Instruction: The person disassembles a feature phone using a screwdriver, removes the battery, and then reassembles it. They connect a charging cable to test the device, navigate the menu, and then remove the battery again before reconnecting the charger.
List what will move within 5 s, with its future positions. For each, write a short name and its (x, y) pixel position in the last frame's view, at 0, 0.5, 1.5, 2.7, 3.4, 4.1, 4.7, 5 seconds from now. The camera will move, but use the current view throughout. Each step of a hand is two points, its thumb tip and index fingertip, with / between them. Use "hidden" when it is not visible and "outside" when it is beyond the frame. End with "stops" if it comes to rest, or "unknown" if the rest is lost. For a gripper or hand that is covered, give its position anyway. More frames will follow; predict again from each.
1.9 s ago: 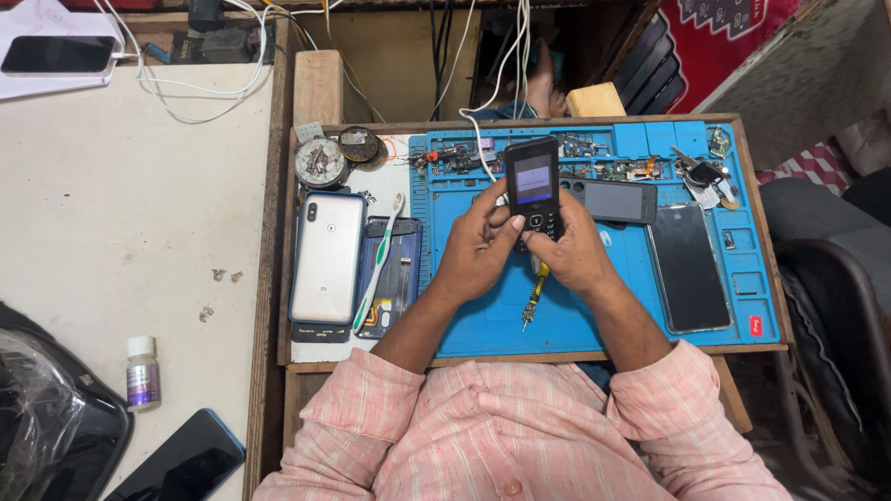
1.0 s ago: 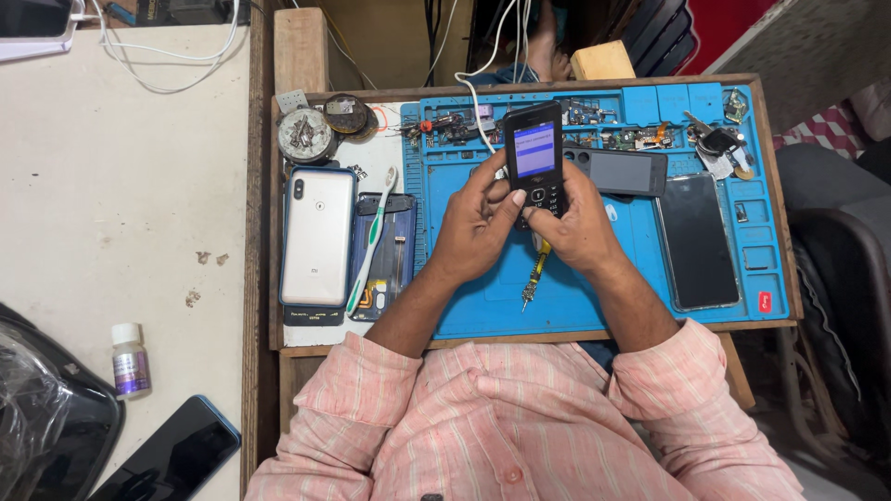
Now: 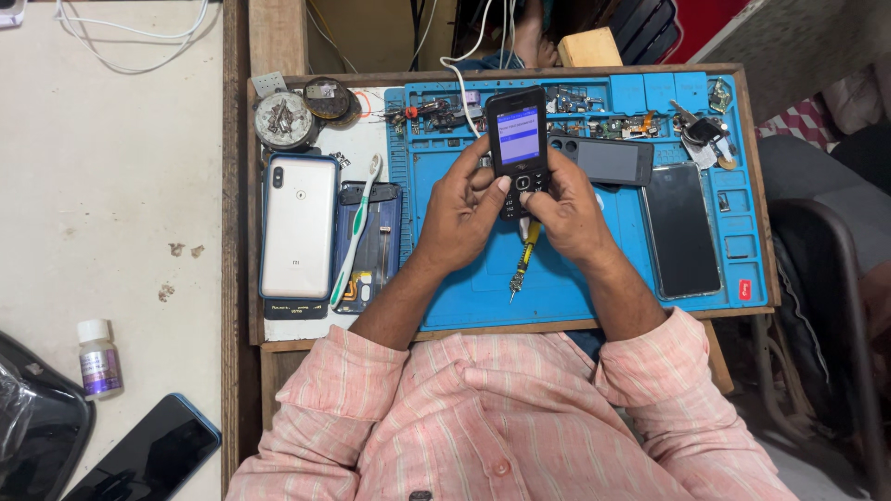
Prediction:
right hand: (528, 197)/(510, 158) (512, 206)/(503, 157) (512, 195)/(507, 155) (517, 196)/(511, 157) (534, 193)/(509, 159) (534, 191)/(509, 161) (527, 187)/(505, 155) (522, 184)/(498, 156)

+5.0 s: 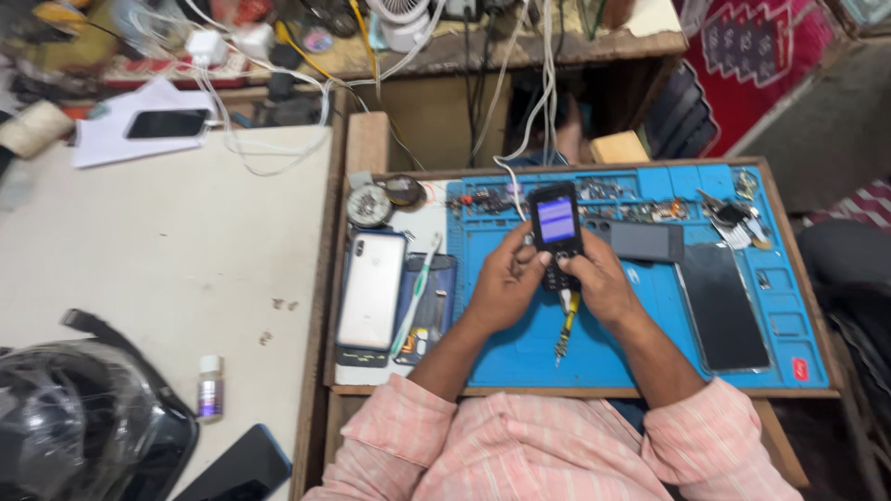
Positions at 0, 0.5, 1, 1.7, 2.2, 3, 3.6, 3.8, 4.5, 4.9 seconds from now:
black keypad feature phone: (557, 235) (550, 234) (555, 238) (558, 238) (490, 232) (493, 244) (493, 251) (486, 249) (479, 245) (477, 251)
dark phone back cover with camera cutouts: (636, 241) (636, 241) (636, 241) (636, 241) (624, 241) (612, 246) (499, 244) (485, 245) (476, 241) (473, 247)
white charging cable: (515, 188) (511, 185) (516, 185) (520, 185) (521, 216) (537, 222) (516, 186) (516, 192) (522, 191) (525, 195)
black rounded phone back cover: hidden hidden hidden hidden hidden (625, 230) (616, 261) stops
left hand: (545, 256)/(538, 217) (538, 254)/(533, 216) (541, 254)/(537, 217) (546, 257)/(542, 222) (481, 226)/(502, 213) (494, 233)/(519, 215) (488, 235)/(518, 223) (485, 238)/(505, 226) (497, 253)/(494, 218) (493, 251)/(490, 223)
right hand: (566, 262)/(546, 238) (558, 266)/(540, 241) (563, 264)/(543, 241) (567, 264)/(548, 239) (623, 238)/(626, 215) (646, 240)/(643, 223) (507, 250)/(506, 192) (495, 258)/(490, 217) (498, 304)/(487, 229) (501, 305)/(486, 232)

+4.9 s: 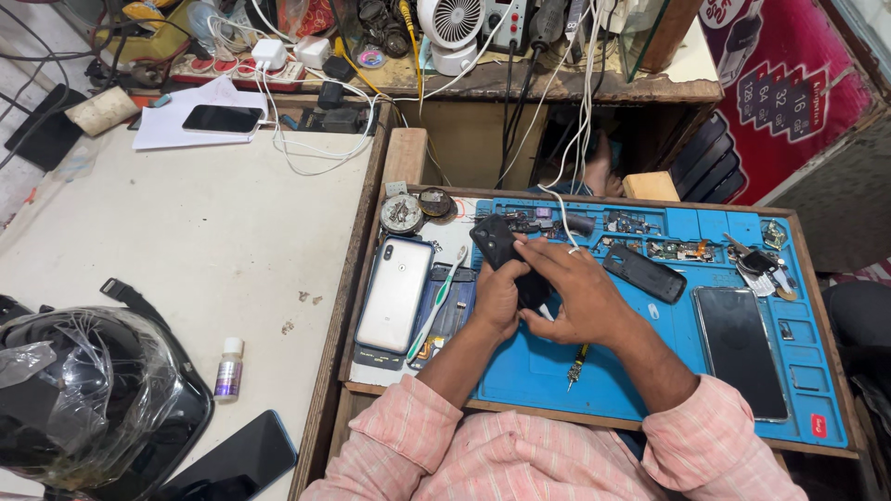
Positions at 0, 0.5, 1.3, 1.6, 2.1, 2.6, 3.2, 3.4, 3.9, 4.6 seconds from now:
black keypad feature phone: (510, 262) (514, 265) (547, 292) (550, 292) (553, 293) (561, 300) (550, 292) stops
dark phone back cover with camera cutouts: (507, 257) (513, 261) (548, 288) (551, 288) (555, 289) (563, 296) (551, 288) stops
left hand: (525, 264)/(524, 236) (527, 268)/(539, 249) (551, 305)/(579, 293) (552, 308)/(581, 293) (558, 304)/(586, 299) (574, 300)/(584, 311) (555, 290)/(586, 293) (550, 287)/(583, 289) (553, 296)/(591, 289) (533, 253)/(589, 280)
right hand: (529, 317)/(521, 244) (526, 319)/(529, 237) (574, 243)/(559, 254) (570, 247)/(555, 249) (573, 246)/(556, 252) (558, 266)/(556, 263) (575, 248)/(567, 249) (574, 252)/(567, 254) (580, 245)/(573, 250) (580, 240)/(572, 244)

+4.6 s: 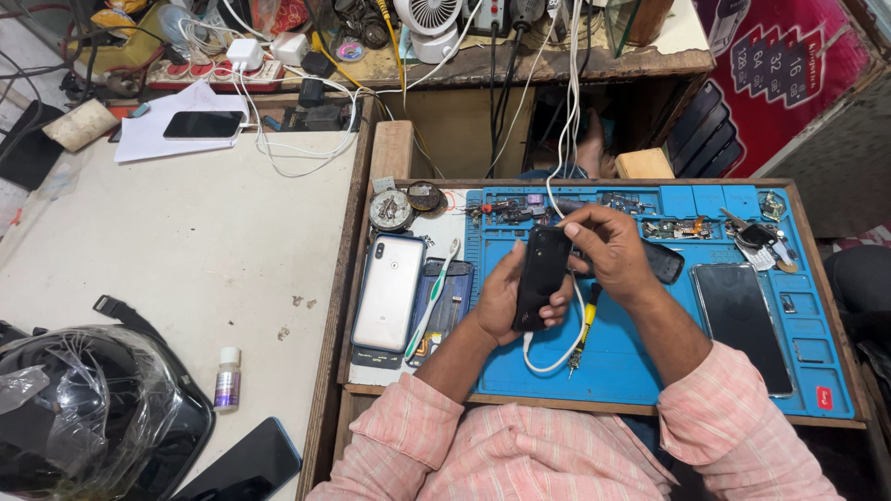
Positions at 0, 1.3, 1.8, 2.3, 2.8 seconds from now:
black keypad feature phone: (540, 278) (543, 220) (509, 210) (525, 215) (528, 217)
white charging cable: (553, 203) (584, 277) (548, 208) (552, 208) (557, 212)
left hand: (522, 244)/(579, 268) (534, 241)/(537, 233) (507, 229)/(507, 216) (516, 231)/(518, 225) (517, 233)/(519, 222)
right hand: (568, 228)/(559, 233) (563, 227)/(550, 220) (538, 261)/(544, 268) (540, 258)/(537, 263) (535, 266)/(531, 262)

